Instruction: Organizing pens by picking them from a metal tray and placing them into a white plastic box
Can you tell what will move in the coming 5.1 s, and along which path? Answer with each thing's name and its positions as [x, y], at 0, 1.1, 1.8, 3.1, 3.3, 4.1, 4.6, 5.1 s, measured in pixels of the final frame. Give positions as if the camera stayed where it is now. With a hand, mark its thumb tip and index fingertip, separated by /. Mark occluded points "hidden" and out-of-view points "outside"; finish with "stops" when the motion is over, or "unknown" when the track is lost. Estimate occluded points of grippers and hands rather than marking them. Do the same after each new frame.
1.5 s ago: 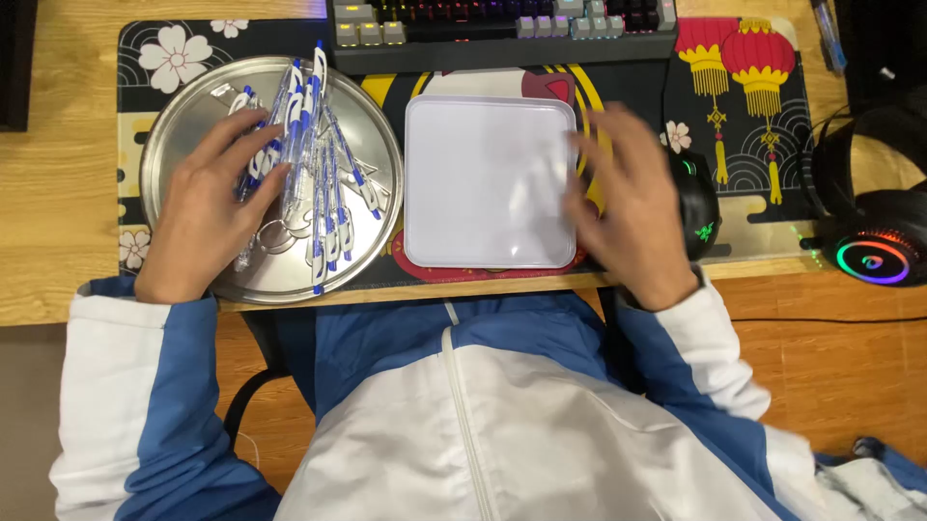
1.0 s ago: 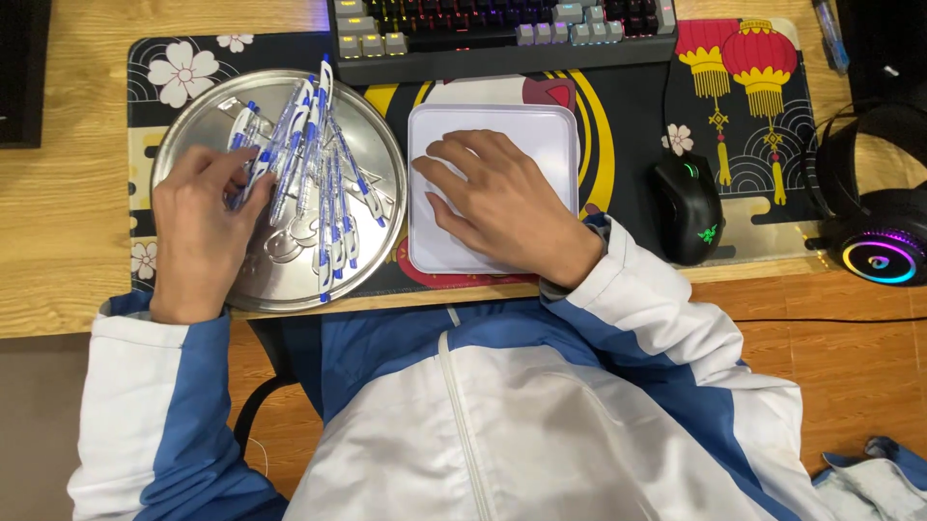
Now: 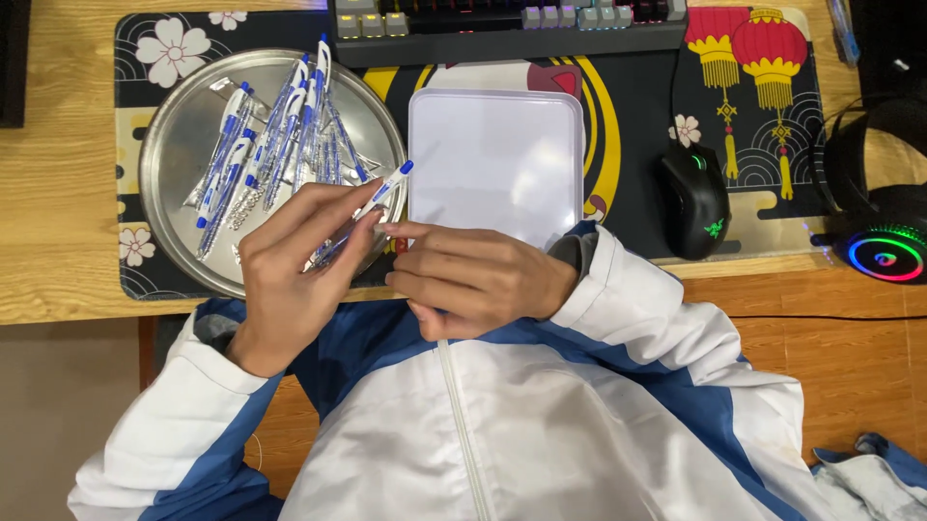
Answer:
clear pen barrel with white clip: [359, 216] [372, 203] [351, 201] [387, 230] [389, 230] [398, 243] stops
short blue pen plunger: [406, 168] [415, 161] [497, 121] [505, 127] [483, 136] [420, 122] [424, 98] [435, 112]
left hand: [371, 213]/[380, 184] [372, 208]/[383, 188] [354, 209]/[364, 180] [395, 238]/[414, 213] [398, 240]/[417, 211] [407, 254]/[420, 220] stops
right hand: [413, 293]/[395, 282] [432, 247]/[440, 269] [527, 97]/[527, 146] [524, 130]/[513, 121] [507, 140]/[488, 123] [428, 119]/[445, 125] [428, 108]/[412, 96] [441, 116]/[444, 93]

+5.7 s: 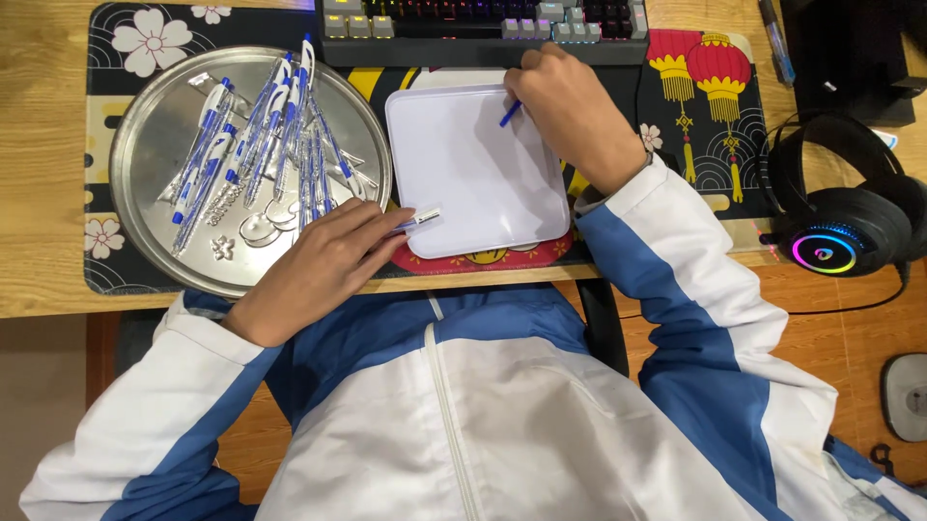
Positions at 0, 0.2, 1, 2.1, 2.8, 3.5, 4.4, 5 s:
clear pen barrel with white clip: [391, 230] [390, 229] [388, 231] [360, 197] [356, 204] [354, 205] [396, 206] [390, 172]
short blue pen plunger: [511, 111] [520, 112] hidden [549, 118] stops
thin blue ink refill: hidden hidden hidden [433, 197] [452, 195] [457, 221] [453, 239] [466, 239]
left hand: [400, 244]/[412, 210] [398, 242]/[413, 209] [394, 240]/[408, 201] [369, 209]/[385, 198] [358, 219]/[402, 197] [361, 224]/[393, 209] [386, 226]/[437, 210] [397, 185]/[419, 163]
right hand: [539, 91]/[525, 96] [538, 94]/[521, 100] [553, 97]/[544, 105] [448, 202]/[444, 206] [501, 193]/[490, 193] [487, 245]/[475, 233] [449, 240]/[439, 219] [561, 218]/[561, 217]

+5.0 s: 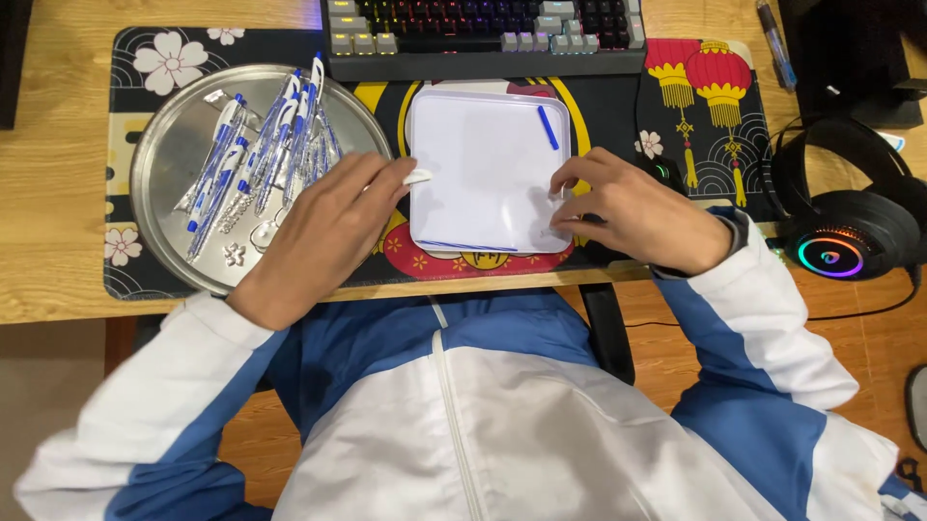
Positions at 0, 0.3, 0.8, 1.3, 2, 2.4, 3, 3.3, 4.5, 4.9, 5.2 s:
clear pen barrel with white clip: [391, 181] [420, 146] [465, 97] [457, 100] [498, 107] [489, 106] [489, 107] [490, 109] [484, 107] stops
short blue pen plunger: [547, 127] [547, 127] [547, 127] [547, 127] [547, 127] [547, 127] [547, 127] [547, 127] [540, 245] stops
left hand: [398, 193]/[419, 172] [432, 154]/[437, 149] [473, 100]/[475, 101] [424, 114]/[455, 103] [460, 118]/[503, 105] [467, 136]/[508, 117] [457, 138]/[491, 120] [472, 128]/[502, 128] [526, 119]/[557, 123] [523, 113]/[553, 119] [522, 112]/[559, 102]
right hand: [558, 225]/[558, 224] [549, 242]/[554, 238] [554, 237]/[554, 231] [666, 282]/[667, 318] [635, 286]/[635, 298] [640, 280]/[643, 294] [608, 233]/[606, 246] [577, 164]/[586, 160] [566, 236]/[576, 238] [651, 165]/[649, 149] [648, 174]/[654, 144]

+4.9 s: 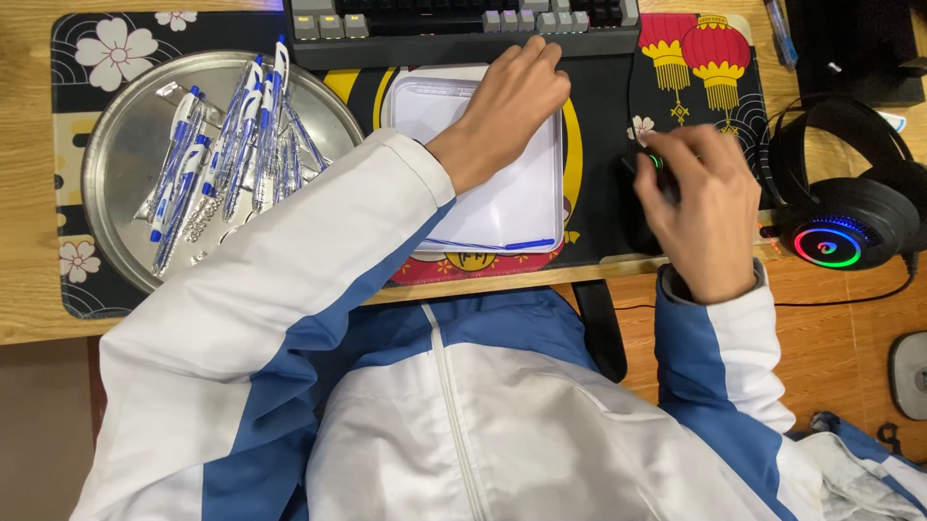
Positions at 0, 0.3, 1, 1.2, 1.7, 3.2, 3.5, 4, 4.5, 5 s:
clear pen barrel with white clip: [463, 90] [459, 90] [474, 113] stops
black computer mouse: [649, 198] [647, 190] [615, 181] [613, 182] [614, 180] [621, 162] stops
left hand: [507, 96]/[539, 104] [506, 96]/[545, 85] [350, 228]/[347, 229] [341, 256]/[352, 253] [432, 276]/[438, 267] [165, 392]/[116, 407] [159, 388]/[113, 405] [155, 384]/[100, 395] [175, 367]/[137, 358] [189, 334]/[127, 378]
right hand: [645, 156]/[643, 139] [642, 166]/[649, 133] [600, 191]/[607, 142] [597, 194]/[599, 149] [597, 192]/[597, 149] [584, 299]/[604, 281] [599, 312]/[618, 291] [589, 338]/[608, 324] [598, 291]/[588, 277] [608, 291]/[605, 268]

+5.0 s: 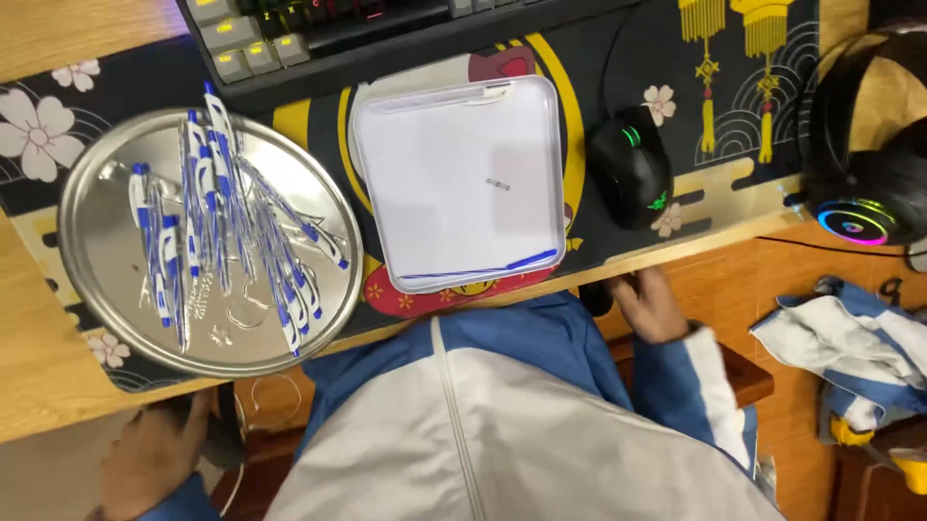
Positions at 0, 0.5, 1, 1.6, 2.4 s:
small metal spring: [498, 184] [498, 184] [498, 184] [446, 133] hidden
left hand: [212, 384]/[175, 419] [404, 345]/[396, 320] [355, 146]/[379, 112] [384, 132]/[397, 108] [324, 124]/[353, 94]
right hand: [606, 274]/[605, 243] [521, 207]/[526, 173] [509, 130]/[502, 127] [460, 139]/[425, 134] [431, 117]/[380, 113]

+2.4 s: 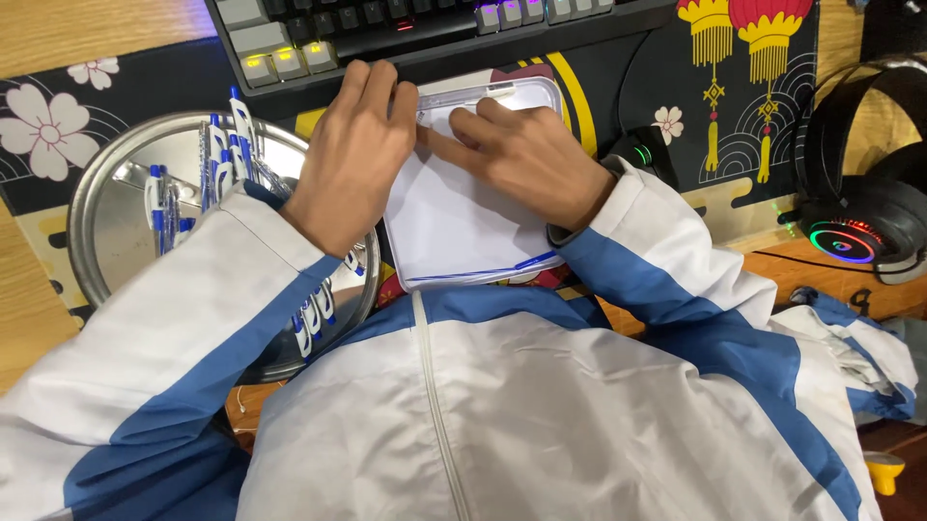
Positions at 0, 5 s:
white plastic box: [478, 185] [461, 199]
right hand: [472, 133]/[426, 128] outside

